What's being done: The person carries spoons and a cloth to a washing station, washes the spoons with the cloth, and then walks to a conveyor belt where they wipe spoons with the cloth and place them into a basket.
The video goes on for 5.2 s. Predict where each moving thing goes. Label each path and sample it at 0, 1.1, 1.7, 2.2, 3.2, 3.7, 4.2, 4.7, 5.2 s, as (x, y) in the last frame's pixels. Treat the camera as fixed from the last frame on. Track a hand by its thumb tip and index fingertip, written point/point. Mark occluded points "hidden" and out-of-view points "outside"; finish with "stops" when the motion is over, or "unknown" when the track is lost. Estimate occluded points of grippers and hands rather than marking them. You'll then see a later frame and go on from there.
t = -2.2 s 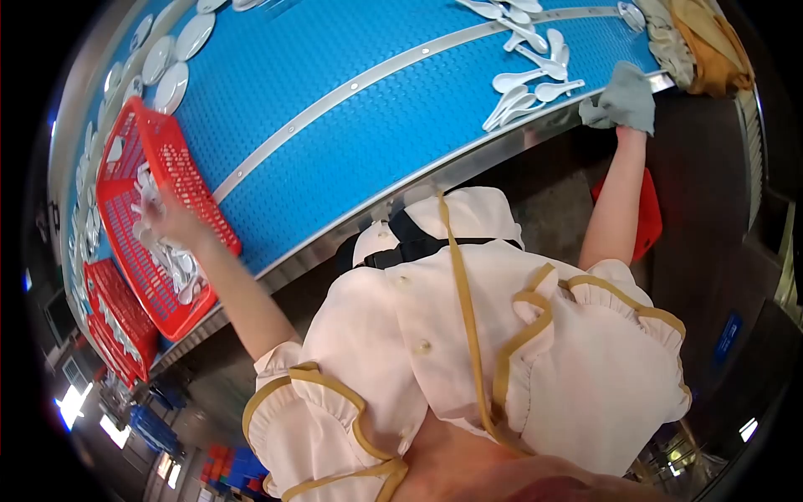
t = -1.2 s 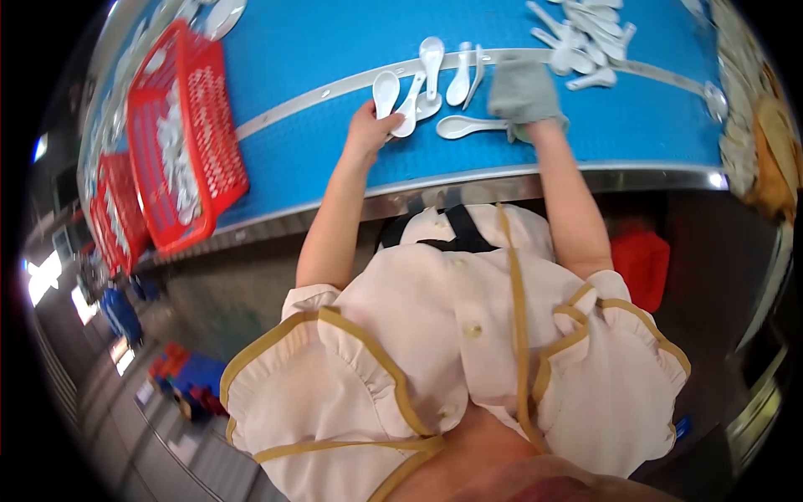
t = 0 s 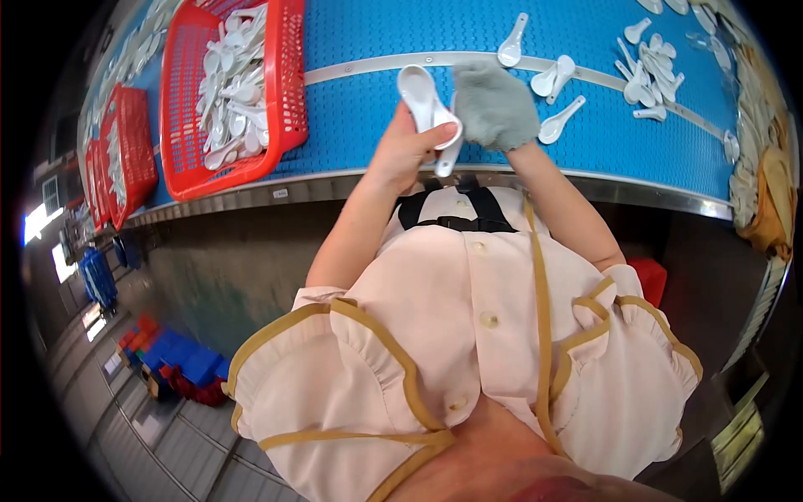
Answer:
grey-green cloth: (493, 105) (587, 69) (581, 92) (605, 128) (607, 106) (641, 110) (626, 113) (663, 111) (614, 113)
white ceramic spoon: (512, 43) (509, 46) (554, 37) (560, 86) (562, 101) (564, 97) hidden hidden hidden
white ceramic spoon: (560, 75) (560, 75) (560, 75) (560, 75) (577, 103) (577, 109) hidden hidden hidden
bunch of white spoons: hidden hidden hidden hidden hidden hidden (554, 90) (552, 73) (562, 82)
left hand: (455, 126)/(433, 99) (530, 36)/(508, 21) (577, 38)/(569, 49) (565, 98)/(558, 67) (548, 111)/(550, 86) (545, 111)/(550, 91) (569, 112)/(559, 96) (557, 60)/(560, 67) (571, 75)/(565, 73)
right hand: (459, 105)/(460, 91) (574, 68)/(577, 61) (566, 88)/(567, 78) (590, 118)/(591, 113) (598, 100)/(598, 102) (637, 96)/(638, 96) (603, 100)/(609, 95) (652, 95)/(653, 94) (599, 107)/(603, 99)

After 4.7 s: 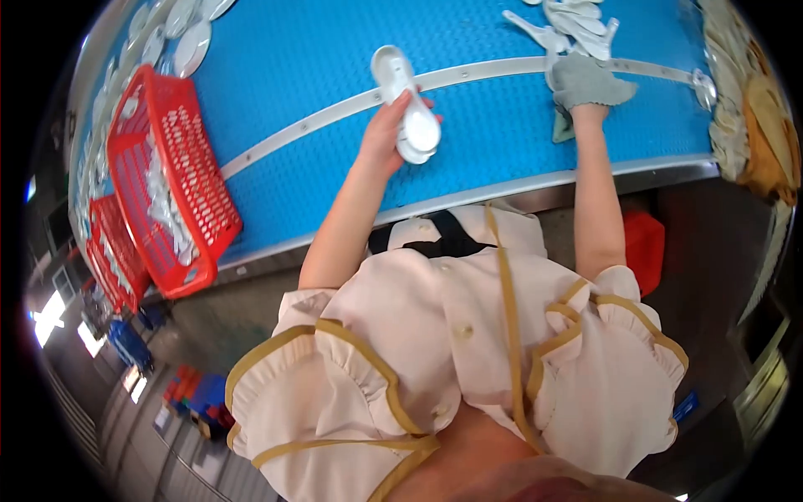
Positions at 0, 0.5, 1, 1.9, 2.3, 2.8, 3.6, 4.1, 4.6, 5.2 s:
grey-green cloth: (586, 84) (507, 117) (560, 41) (520, 114) (586, 49) (508, 110) (411, 205) (391, 244) (511, 133) (528, 137)
bunch of white spoons: (406, 107) (420, 112) (171, 168) hidden hidden hidden hidden hidden hidden hidden
white ceramic spoon: hidden hidden hidden (402, 111) (380, 119) (396, 128) (332, 210) (311, 241) (336, 199) (423, 121)
white ceramic spoon: hidden hidden hidden hidden hidden (480, 173) (480, 173) (480, 173) (480, 173) (497, 147)
left hand: (403, 93)/(420, 90) (422, 104)/(428, 95) (154, 176)/(164, 152) (372, 89)/(402, 99) (328, 96)/(377, 106) (353, 94)/(399, 110) (310, 193)/(347, 190) (265, 221)/(311, 223) (328, 157)/(337, 163) (434, 104)/(411, 104)
right hand: (566, 68)/(569, 65) (486, 116)/(489, 103) (554, 33)/(556, 34) (509, 114)/(501, 100) (573, 47)/(577, 47) (469, 107)/(468, 91) (366, 204)/(368, 201) (357, 262)/(338, 217) (492, 149)/(490, 132) (503, 127)/(508, 129)

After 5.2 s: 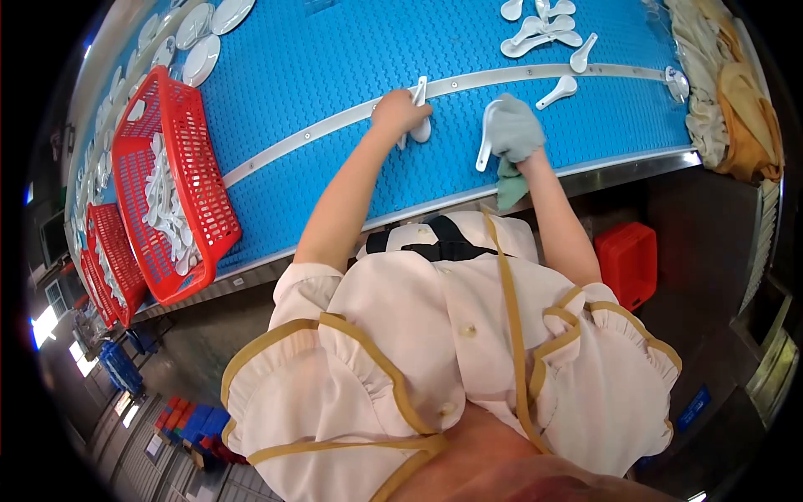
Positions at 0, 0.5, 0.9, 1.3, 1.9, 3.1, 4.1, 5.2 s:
grey-green cloth: (514, 136) (498, 108) (572, 78) (562, 94) (603, 66) (591, 41) (589, 28) (512, 108)
white ceramic spoon: (418, 128) (401, 137) (407, 157) (427, 140) (459, 131) hidden hidden hidden
white ceramic spoon: (419, 95) (416, 111) (422, 138) (446, 122) (485, 117) hidden hidden hidden
white ceramic spoon: (487, 136) (458, 99) (410, 105) (436, 88) hidden hidden hidden hidden
white ceramic spoon: (558, 92) (558, 92) (551, 108) (543, 125) (469, 112) hidden hidden hidden
bunch of white spoons: hidden hidden hidden hidden hidden (446, 111) (441, 102) (457, 127)
left hand: (427, 112)/(407, 113) (405, 91)/(419, 93) (416, 115)/(419, 114) (435, 97)/(438, 99) (421, 70)/(480, 92) (446, 91)/(457, 94) (440, 81)/(449, 85) (459, 104)/(467, 97)
right hand: (491, 128)/(496, 130) (478, 92)/(468, 82) (537, 76)/(543, 69) (551, 84)/(554, 80) (587, 65)/(587, 60) (571, 42)/(576, 38) (573, 27)/(575, 13) (496, 107)/(495, 90)

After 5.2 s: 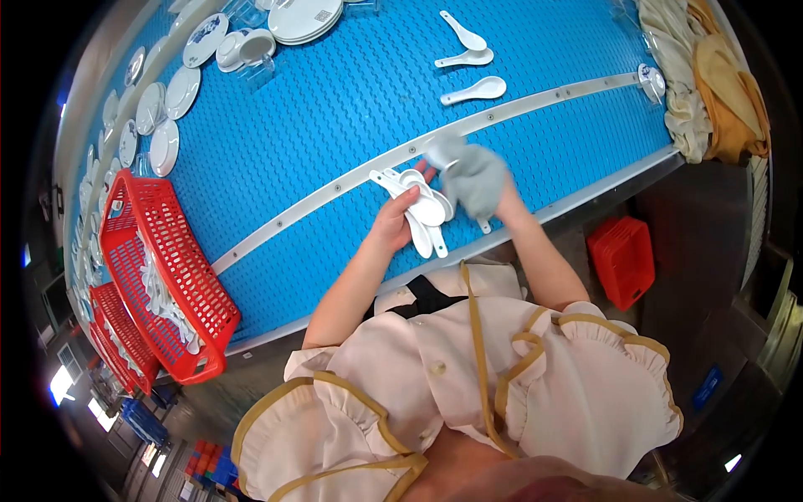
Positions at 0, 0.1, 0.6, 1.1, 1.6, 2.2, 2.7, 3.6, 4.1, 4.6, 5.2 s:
grey-green cloth: (472, 177) (444, 188) (495, 88) (449, 142) (448, 182) (462, 193) (470, 229) (498, 132) (479, 42) (437, 205) (585, 227)
bunch of white spoons: (418, 207) (411, 208) (369, 219) (363, 229) (355, 246) (192, 317) hidden hidden hidden hidden hidden
white ceramic spoon: (483, 225) (483, 225) (483, 225) (483, 225) (483, 225) (464, 214) (468, 231) (228, 233) hidden hidden hidden
white ceramic spoon: (477, 90) (477, 90) (470, 93) (434, 131) (389, 233) (389, 233) (389, 233) (222, 227) hidden hidden hidden
white ceramic spoon: (464, 33) (464, 33) (464, 33) (464, 33) (464, 33) (464, 33) (464, 33) (464, 33) (451, 19) (388, 185) (405, 106)
left hand: (415, 186)/(425, 167) (407, 188)/(416, 167) (362, 212)/(374, 185) (356, 226)/(367, 198) (341, 241)/(366, 213) (171, 335)/(171, 313) (214, 240)/(196, 236) (241, 241)/(242, 239) (183, 255)/(171, 259) (400, 184)/(413, 179) (414, 69)/(410, 78)
right hand: (455, 180)/(452, 158) (432, 208)/(428, 180) (498, 96)/(506, 82) (454, 142)/(458, 124) (451, 189)/(447, 164) (464, 198)/(463, 180) (480, 209)/(460, 204) (484, 126)/(478, 106) (470, 40)/(480, 29) (434, 201)/(421, 179) (608, 230)/(570, 198)

